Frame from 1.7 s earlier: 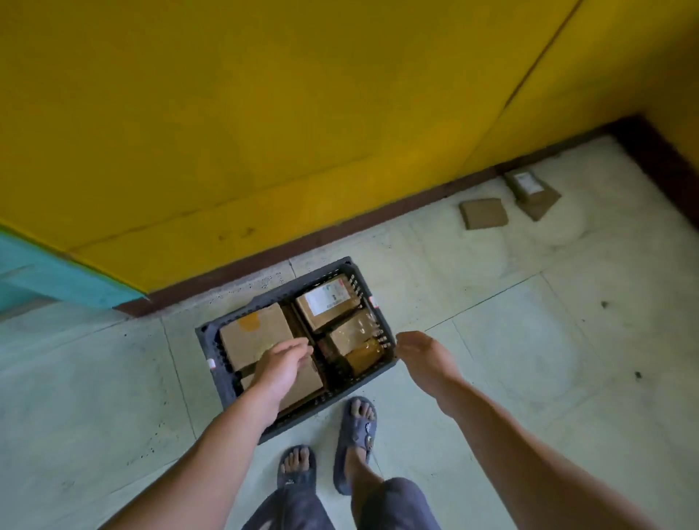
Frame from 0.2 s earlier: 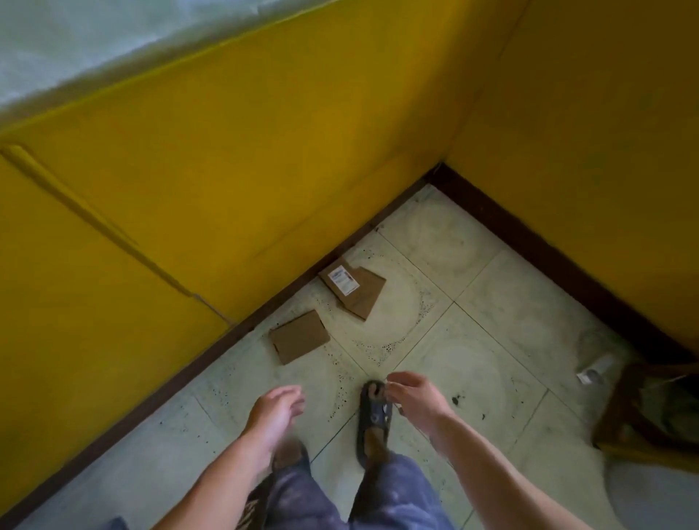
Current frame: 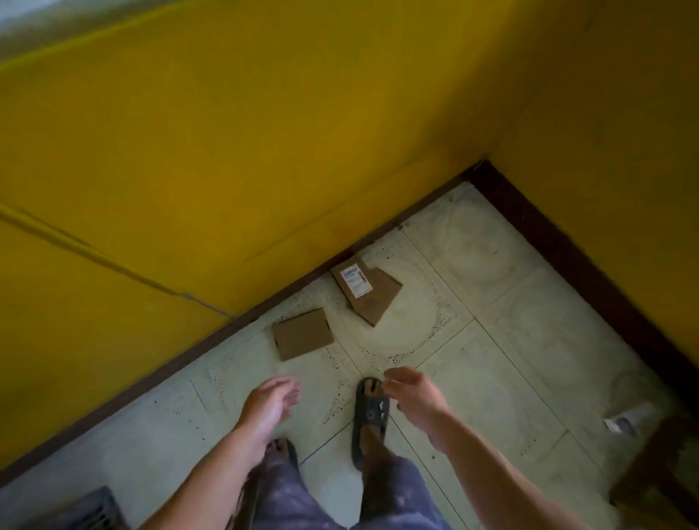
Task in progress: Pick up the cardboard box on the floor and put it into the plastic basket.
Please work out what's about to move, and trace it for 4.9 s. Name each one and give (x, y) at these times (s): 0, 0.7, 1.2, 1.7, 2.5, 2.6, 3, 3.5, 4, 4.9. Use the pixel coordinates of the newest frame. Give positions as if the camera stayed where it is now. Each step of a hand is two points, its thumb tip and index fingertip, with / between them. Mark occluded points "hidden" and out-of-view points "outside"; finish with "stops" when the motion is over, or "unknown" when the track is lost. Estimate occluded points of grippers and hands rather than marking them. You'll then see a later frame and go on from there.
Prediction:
plain flat cardboard box: (303, 333) (303, 333) (306, 334) (316, 341) outside outside outside outside outside outside
left hand: (290, 382)/(301, 377) (289, 344)/(277, 343) (290, 350)/(291, 348) (285, 367)/(277, 356) outside outside outside outside outside outside
right hand: (386, 382)/(379, 374) (331, 341)/(337, 331) (334, 341)/(330, 335) (354, 346)/(351, 337) outside outside outside outside outside outside

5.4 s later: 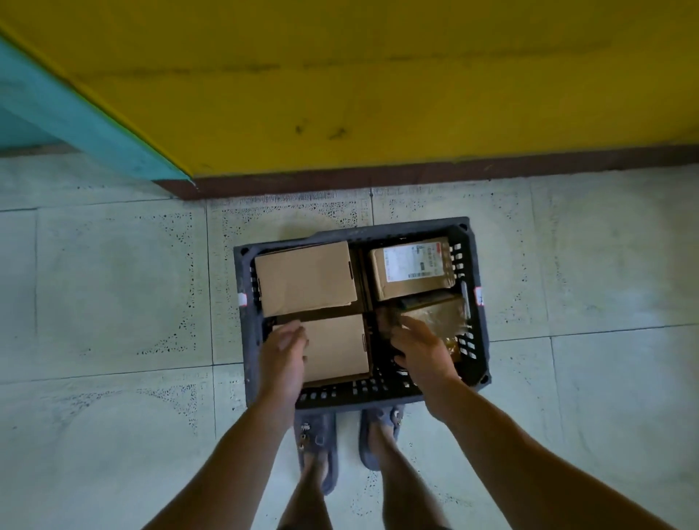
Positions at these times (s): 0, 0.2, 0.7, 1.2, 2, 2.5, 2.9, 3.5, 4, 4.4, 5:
left hand: (303, 330)/(304, 321) (380, 331)/(387, 319) outside outside outside outside outside outside outside outside outside
right hand: (393, 333)/(387, 321) (458, 381)/(451, 352) outside outside outside outside outside outside outside outside outside

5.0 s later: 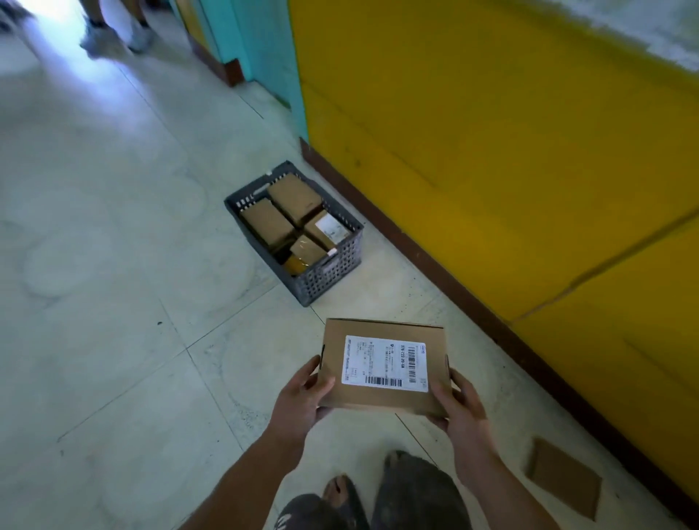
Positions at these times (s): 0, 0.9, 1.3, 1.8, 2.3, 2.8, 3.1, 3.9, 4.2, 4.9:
flat cardboard box with white label: (384, 364) (270, 203) (264, 204) (283, 237) (290, 250) (272, 225) (265, 217) stops
left hand: (334, 379)/(325, 356) (233, 194)/(237, 188) (242, 186)/(246, 189) (264, 223)/(268, 224) (276, 240)/(280, 236) (258, 210)/(258, 212) (249, 211)/(251, 207) (302, 243)/(308, 246) (333, 305)/(338, 310) (487, 437)/(489, 443)
right hand: (434, 380)/(445, 366) (293, 205)/(304, 206) (277, 212)/(287, 217) (291, 247)/(300, 250) (296, 256)/(306, 261) (280, 235)/(289, 235) (269, 228)/(280, 228) (306, 270)/(312, 271) (339, 350)/(346, 350) (517, 522)/(512, 515)

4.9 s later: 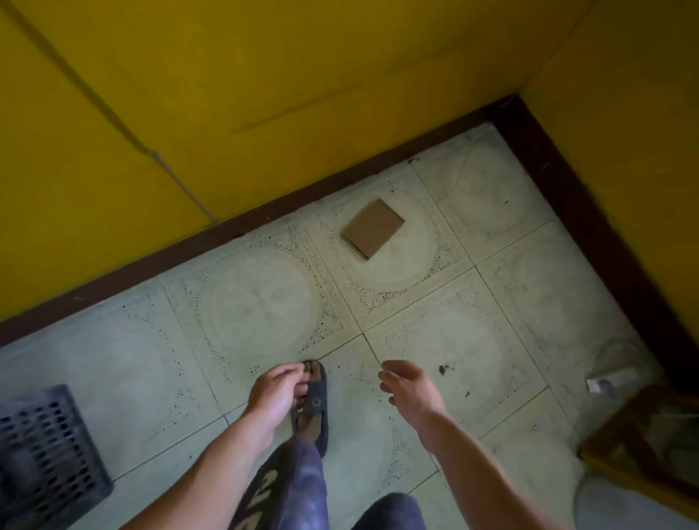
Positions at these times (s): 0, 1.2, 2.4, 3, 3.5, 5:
flat cardboard box with white label: (372, 228) (372, 228) (388, 185) (221, 388) outside outside
left hand: (297, 371)/(305, 364) (384, 247)/(373, 251) (350, 215)/(351, 225) outside outside outside
right hand: (382, 378)/(377, 370) (415, 224)/(411, 219) (425, 131)/(424, 161) (229, 268)/(233, 289) outside outside

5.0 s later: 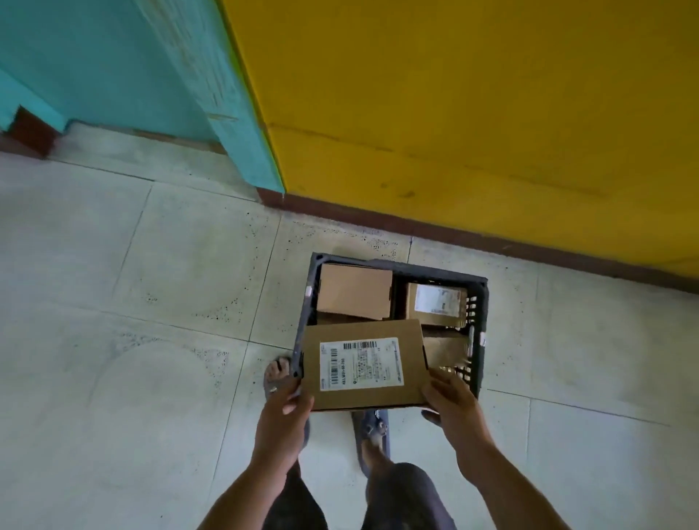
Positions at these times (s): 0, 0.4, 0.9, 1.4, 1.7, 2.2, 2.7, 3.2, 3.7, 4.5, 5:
flat cardboard box with white label: (364, 364) (355, 333) (356, 295) (357, 298) (396, 307) (436, 305) stops
left hand: (312, 376)/(320, 378) (317, 342)/(322, 339) (333, 318)/(326, 300) (333, 321)/(329, 302) (363, 325)/(357, 310) (410, 325)/(403, 305) (382, 325)/(379, 289) (353, 315)/(373, 289) (429, 354)/(417, 343) (412, 359)/(412, 361) (419, 347)/(416, 352)
right hand: (422, 381)/(422, 373) (394, 349)/(391, 341) (388, 311)/(385, 306) (389, 317)/(386, 312) (425, 326)/(428, 319) (449, 334)/(452, 314) (413, 323)/(428, 296) (406, 325)/(424, 296) (450, 357)/(453, 342) (445, 358)/(454, 342) (445, 358)/(457, 336)

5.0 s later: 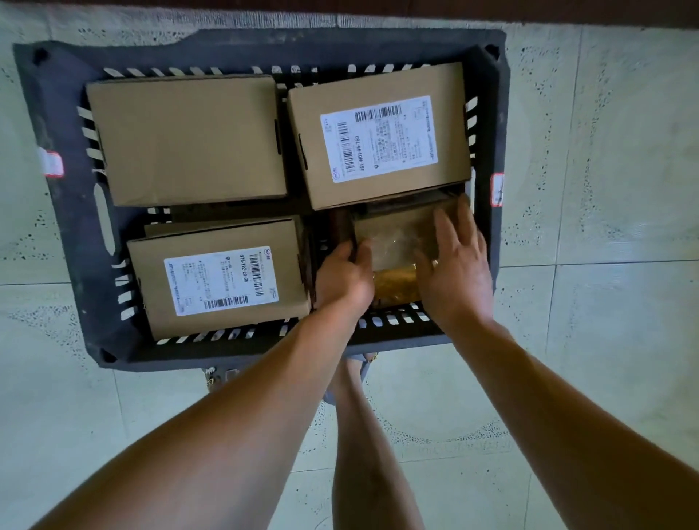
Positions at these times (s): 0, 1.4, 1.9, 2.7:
flat cardboard box with white label: (218, 280) (235, 281) (247, 283) (247, 283)
small tape-wrapped cardboard box: (402, 233) (379, 232) stops
left hand: (366, 236)/(365, 245) (241, 275)/(230, 220) (181, 211)/(189, 130) (311, 172)/(350, 109)
right hand: (421, 248)/(442, 196) (271, 264)/(284, 256) (250, 208)/(290, 170) (379, 186)/(397, 130)

